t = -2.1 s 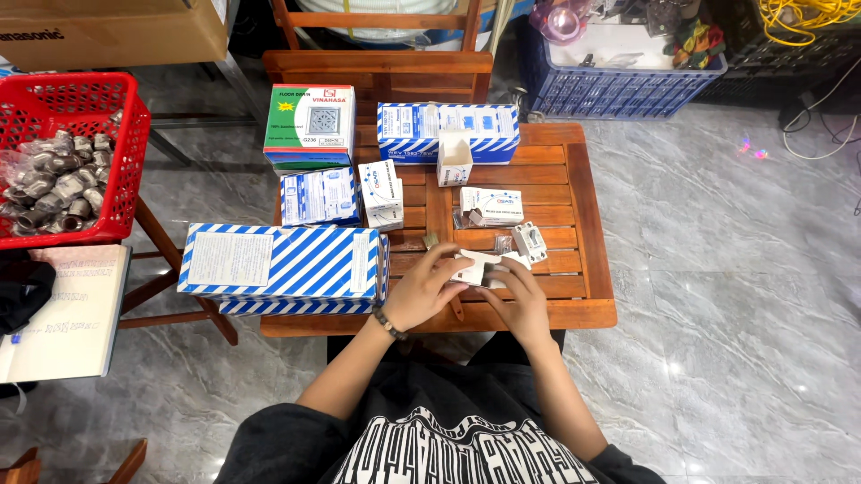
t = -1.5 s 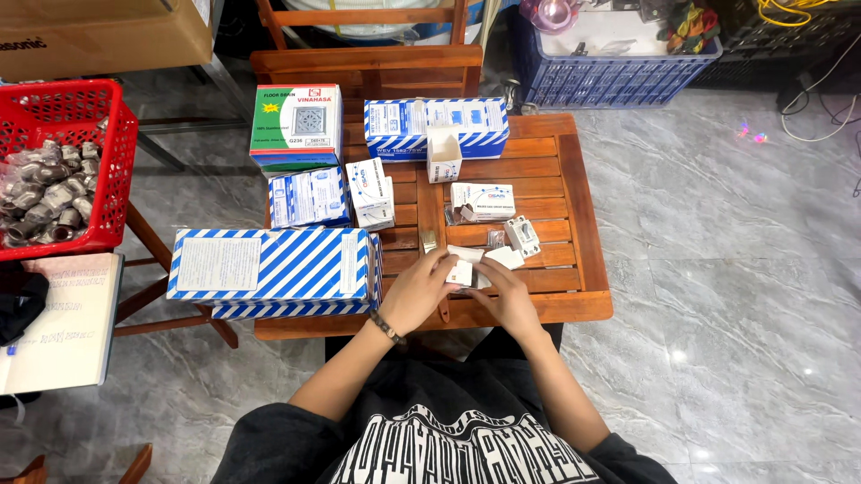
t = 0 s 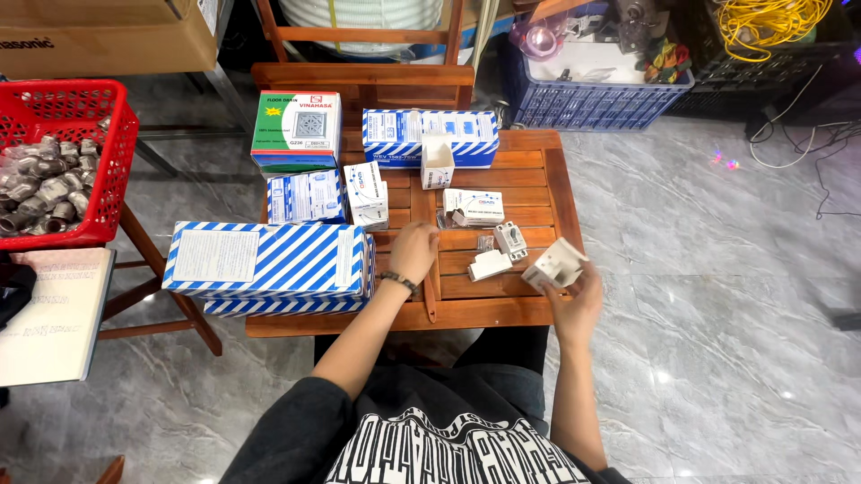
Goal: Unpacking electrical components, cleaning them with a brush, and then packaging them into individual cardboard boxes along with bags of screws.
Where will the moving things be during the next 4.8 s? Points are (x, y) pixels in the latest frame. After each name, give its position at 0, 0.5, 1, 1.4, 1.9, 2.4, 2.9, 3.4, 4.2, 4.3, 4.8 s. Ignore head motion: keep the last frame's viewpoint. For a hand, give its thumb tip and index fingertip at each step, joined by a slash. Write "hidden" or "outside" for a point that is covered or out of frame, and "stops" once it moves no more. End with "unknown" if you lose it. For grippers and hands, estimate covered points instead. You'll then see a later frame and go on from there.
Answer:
clear bag of screws: (443, 219) (450, 216) (471, 240) (479, 247) (478, 246) (462, 252) (475, 249) (487, 245) (473, 255) (471, 256) (476, 264)
paintbrush with orange handle: (429, 288) (429, 288) (429, 288) (419, 259) (388, 278) (415, 285) (424, 273) (427, 255) hidden hidden hidden
left hand: (439, 239)/(438, 232) (441, 223)/(440, 219) (459, 251)/(462, 250) (433, 286)/(431, 267) (428, 294)/(439, 259) (458, 276)/(450, 297) (446, 276)/(450, 263) (422, 286)/(434, 253) (465, 268)/(463, 264) (464, 262)/(458, 259) (470, 272)/(470, 264)
right hand: (542, 281)/(583, 261) (537, 288)/(578, 266) (477, 237)/(457, 232) (507, 229)/(479, 220) (504, 227)/(473, 220) (485, 230)/(452, 225) (505, 226)/(472, 219) (495, 238)/(479, 218) (488, 257)/(469, 254) (486, 258)/(462, 249) (501, 250)/(463, 257)

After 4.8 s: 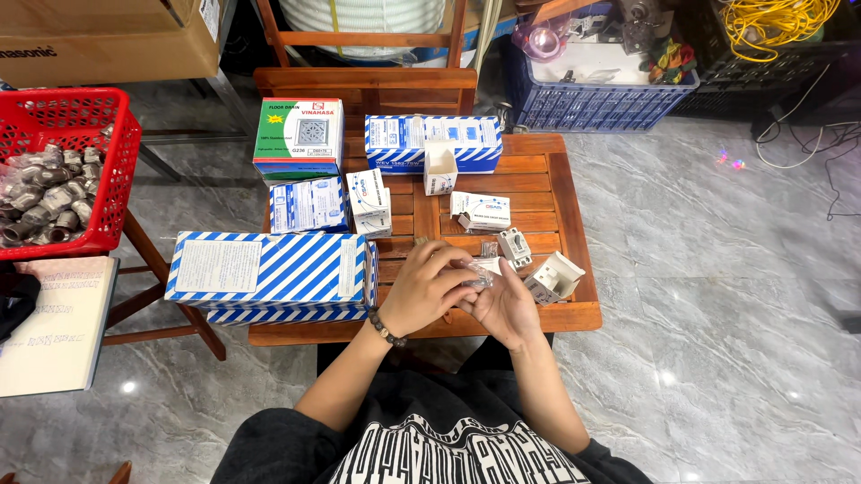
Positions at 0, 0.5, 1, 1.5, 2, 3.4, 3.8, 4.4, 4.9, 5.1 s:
small white cardboard box: (553, 278) (553, 278) (563, 268) (544, 274) (463, 281) stops
clear bag of screws: (480, 280) (540, 279) hidden hidden hidden hidden hidden hidden hidden hidden
left hand: (474, 285)/(474, 277) (528, 267)/(526, 257) (564, 285)/(565, 287) (516, 290)/(531, 276) (443, 300)/(444, 276) (458, 289)/(469, 282) (459, 295)/(467, 290) (454, 294)/(462, 288) (462, 304)/(465, 293) (460, 300)/(461, 295)
right hand: (506, 261)/(467, 268) (563, 292)/(557, 279) (578, 286)/(573, 274) (537, 301)/(556, 275) (472, 298)/(486, 267) (475, 291)/(472, 274) (470, 298)/(469, 284) (467, 297)/(466, 285) (464, 297)/(464, 289) (463, 298)/(463, 291)

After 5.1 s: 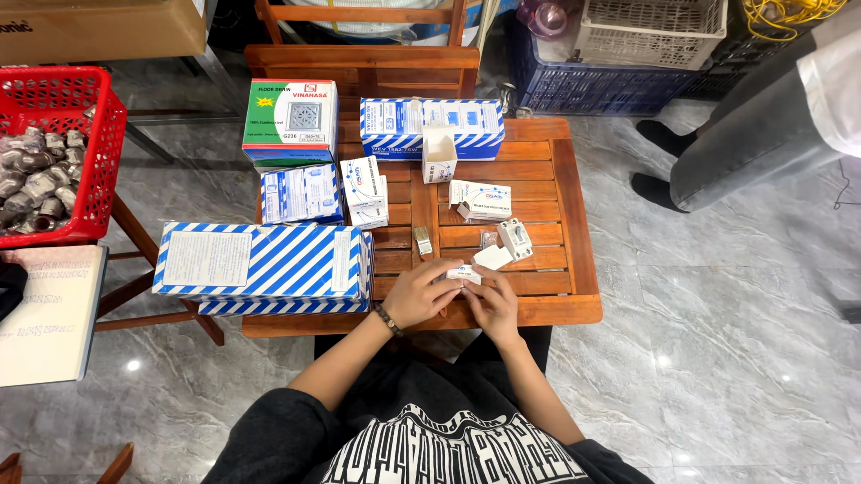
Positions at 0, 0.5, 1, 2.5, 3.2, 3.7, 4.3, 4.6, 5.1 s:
small white cardboard box: (463, 277) (456, 291) (405, 209) stops
paintbrush with orange handle: (425, 250) hidden hidden (405, 284) (448, 291) (439, 306) (408, 280) (422, 300) (417, 260)
left hand: (458, 290)/(459, 284) (453, 283)/(460, 279) (410, 309)/(418, 293) (420, 285)/(426, 289) (462, 278)/(450, 304) (465, 303)/(464, 317) (418, 277)/(427, 290) (435, 290)/(437, 307) (439, 256)/(443, 254)
right hand: (462, 287)/(462, 281) (462, 291)/(482, 260) (414, 195)/(430, 190) (531, 229)/(491, 227) (528, 235)/(474, 215) (528, 243)/(477, 224) (523, 239)/(476, 234) (519, 234)/(474, 236) (509, 235)/(479, 235)

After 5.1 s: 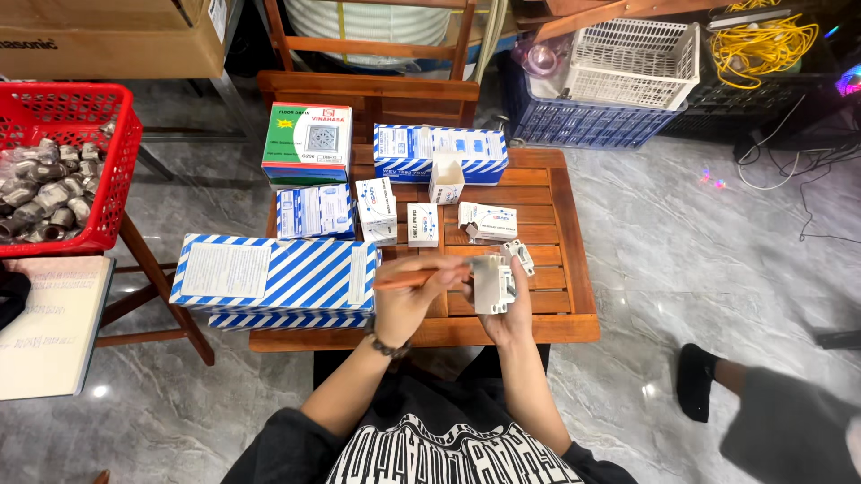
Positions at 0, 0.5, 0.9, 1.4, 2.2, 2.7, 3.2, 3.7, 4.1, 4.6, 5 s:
paintbrush with orange handle: (433, 276) (445, 333) (456, 362) (447, 320) (459, 368) (454, 362) (438, 362) (457, 388) (464, 317) (476, 338) (476, 338)
left hand: (460, 271)/(462, 269) (484, 336)/(468, 349) (479, 347)/(445, 371) (465, 287)/(465, 294) (473, 343)/(461, 369) (471, 304)/(450, 333) (458, 303)/(444, 319) (473, 334)/(473, 356) (471, 309)/(465, 341) (487, 333)/(476, 254) (489, 295)/(487, 272)
right hand: (515, 255)/(487, 255) (521, 256)/(485, 267) (518, 259)/(482, 268) (507, 259)/(472, 258) (513, 261)/(475, 258) (506, 264)/(468, 259) (512, 259)/(477, 265) (529, 259)/(480, 244) (531, 267)/(488, 254) (517, 271)/(478, 258) (511, 278)/(477, 283)

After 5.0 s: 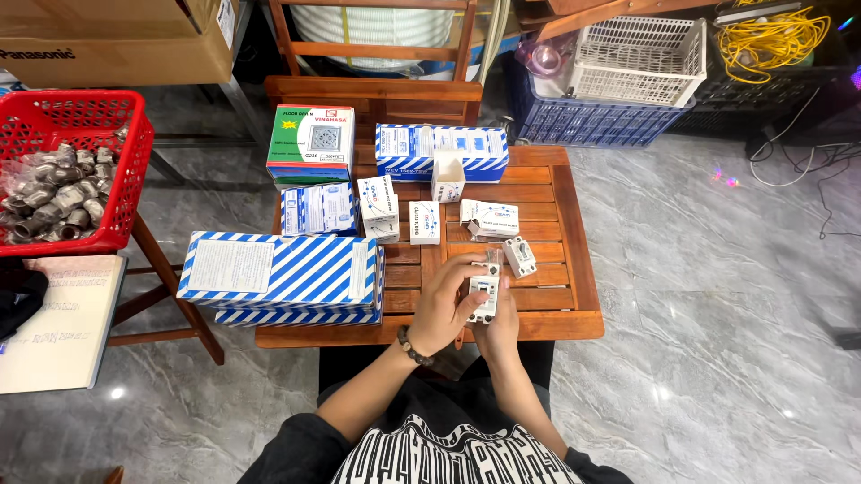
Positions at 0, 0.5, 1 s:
white circuit breaker: (483, 293) (486, 286) (448, 330)
left hand: (488, 291)/(487, 269) (489, 312)/(493, 284) (432, 339)/(442, 296)
right hand: (512, 276)/(478, 281) (513, 267)/(481, 274) (468, 281)/(416, 308)

